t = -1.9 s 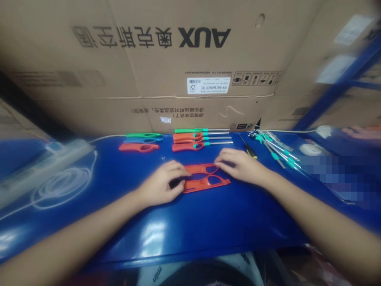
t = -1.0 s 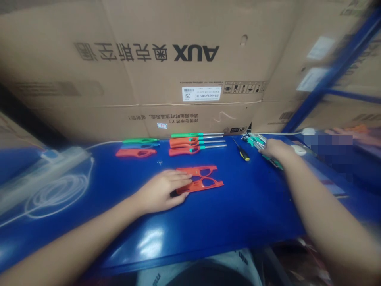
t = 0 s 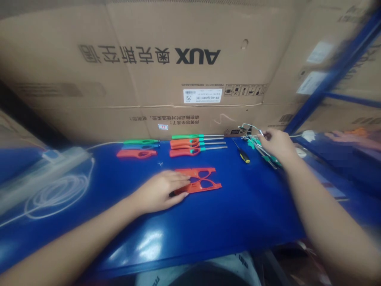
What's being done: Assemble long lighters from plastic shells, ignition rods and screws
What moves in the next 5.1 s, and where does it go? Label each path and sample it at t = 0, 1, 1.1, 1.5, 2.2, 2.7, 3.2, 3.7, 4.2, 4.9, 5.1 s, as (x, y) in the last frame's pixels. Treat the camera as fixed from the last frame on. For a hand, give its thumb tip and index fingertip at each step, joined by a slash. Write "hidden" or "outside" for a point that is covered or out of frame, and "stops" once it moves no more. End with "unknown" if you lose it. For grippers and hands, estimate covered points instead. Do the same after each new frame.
metal ignition rod with green tip: (264, 135) (210, 172) (210, 173) (212, 170) (217, 181) (217, 182) stops
left hand: (187, 194)/(194, 186) (188, 180)/(189, 179) (188, 181)/(189, 179) (187, 182)/(193, 177) (189, 186)/(193, 183) (187, 186)/(193, 182) (189, 186)/(193, 183) (189, 186)/(194, 185) (187, 191)/(195, 184) (186, 191)/(192, 188) (188, 190)/(190, 190)
right hand: (258, 136)/(260, 138) (207, 175)/(210, 176) (208, 177)/(211, 177) (213, 170)/(213, 174) (217, 183)/(216, 185) (218, 183)/(218, 185) (216, 185)/(221, 188) (216, 185)/(221, 189) (217, 184)/(223, 188) (213, 185)/(214, 186) (212, 186)/(213, 186)

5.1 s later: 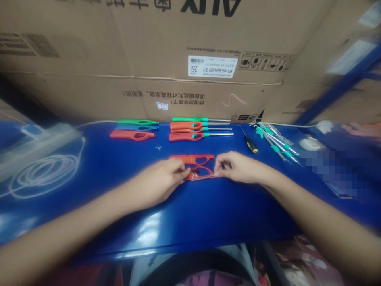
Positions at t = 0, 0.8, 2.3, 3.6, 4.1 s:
left hand: (188, 178)/(190, 178) (188, 182)/(195, 179) (189, 184)/(199, 178) (189, 184)/(202, 182) (189, 184)/(201, 182)
right hand: (215, 175)/(216, 175) (214, 171)/(212, 166) (214, 182)/(207, 181) (217, 179)/(215, 183) (217, 182)/(209, 183)

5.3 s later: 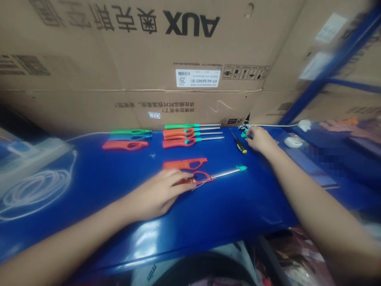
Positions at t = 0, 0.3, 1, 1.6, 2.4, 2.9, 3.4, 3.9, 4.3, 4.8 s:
red plastic lighter shell half: (190, 180) (191, 180) (190, 179) (190, 179) (185, 182) (185, 183) (184, 185) (184, 185) (183, 185) (188, 185)
metal ignition rod with green tip: (224, 173) (224, 173) (224, 173) (221, 174) (214, 176) (225, 171) (236, 166) stops
green plastic trigger: (245, 134) (243, 132) (219, 170) (213, 164) (197, 177) (196, 179) stops
left hand: (179, 191)/(198, 187) (178, 191)/(197, 187) (179, 191)/(197, 187) (180, 191)/(197, 187) (187, 187)/(191, 183) (186, 187)/(192, 180) (186, 189)/(190, 182) (186, 188)/(191, 183) (186, 188)/(191, 181) (186, 190)/(195, 179)
right hand: (247, 140)/(245, 136) (245, 137)/(244, 134) (217, 163)/(215, 161) (214, 169)/(213, 163) (203, 178)/(204, 179) (203, 181)/(204, 183) (203, 181)/(205, 185) (204, 181)/(204, 184) (207, 183)/(201, 184) (206, 188)/(200, 185)

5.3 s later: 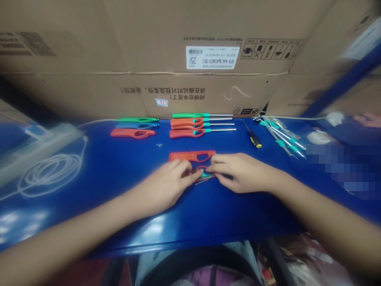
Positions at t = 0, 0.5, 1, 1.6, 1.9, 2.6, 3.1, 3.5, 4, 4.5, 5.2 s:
red plastic lighter shell half: (195, 176) (194, 175) (194, 176) (192, 176) (193, 176) (198, 171) (198, 173) (198, 173) (197, 173) (197, 173) (188, 174)
metal ignition rod with green tip: (251, 163) (253, 163) (253, 161) (252, 162) (250, 160) (231, 165) (231, 166) (236, 169) (236, 169) (236, 169) (254, 165)
small piezo igniter with wire: hidden hidden hidden hidden hidden hidden hidden hidden hidden (281, 120) (200, 168)
left hand: (189, 183)/(204, 172) (190, 183)/(203, 175) (192, 182)/(197, 176) (192, 181)/(195, 175) (190, 182)/(192, 178) (187, 182)/(203, 171) (181, 181)/(204, 172) (186, 181)/(202, 170) (187, 180)/(203, 171) (187, 181)/(203, 173) (196, 180)/(205, 163)
right hand: (218, 175)/(208, 175) (213, 182)/(205, 180) (212, 180)/(211, 180) (212, 182)/(214, 180) (209, 187)/(212, 180) (248, 131)/(244, 127) (259, 132)/(257, 126) (286, 135)/(294, 132) (285, 135)/(293, 132) (274, 124)/(277, 124) (198, 173)/(201, 170)

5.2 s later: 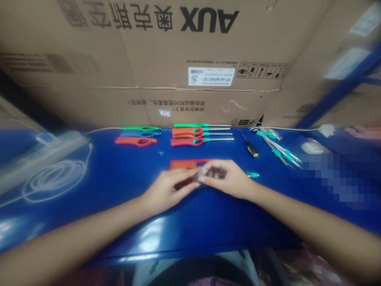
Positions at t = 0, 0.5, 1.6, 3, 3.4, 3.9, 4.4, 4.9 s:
small piezo igniter with wire: (200, 176) (192, 163) (194, 173) stops
left hand: (196, 187)/(205, 171) (189, 169)/(195, 162) (190, 175)/(194, 174) (191, 177)/(194, 175) (192, 177)/(195, 175) (193, 177)/(196, 176) stops
right hand: (198, 180)/(201, 178) (204, 191)/(200, 187) (205, 176)/(205, 176) (204, 176)/(206, 178) (204, 177)/(205, 178) (204, 177)/(204, 179) (204, 174)/(205, 175) (204, 173)/(206, 175)

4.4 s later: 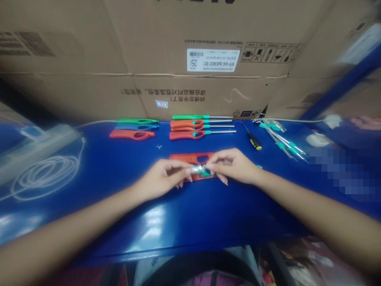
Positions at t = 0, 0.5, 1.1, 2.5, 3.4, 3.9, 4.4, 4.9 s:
left hand: (193, 172)/(197, 170) (195, 174)/(198, 171) (195, 178)/(199, 179) (196, 174)/(198, 172) stops

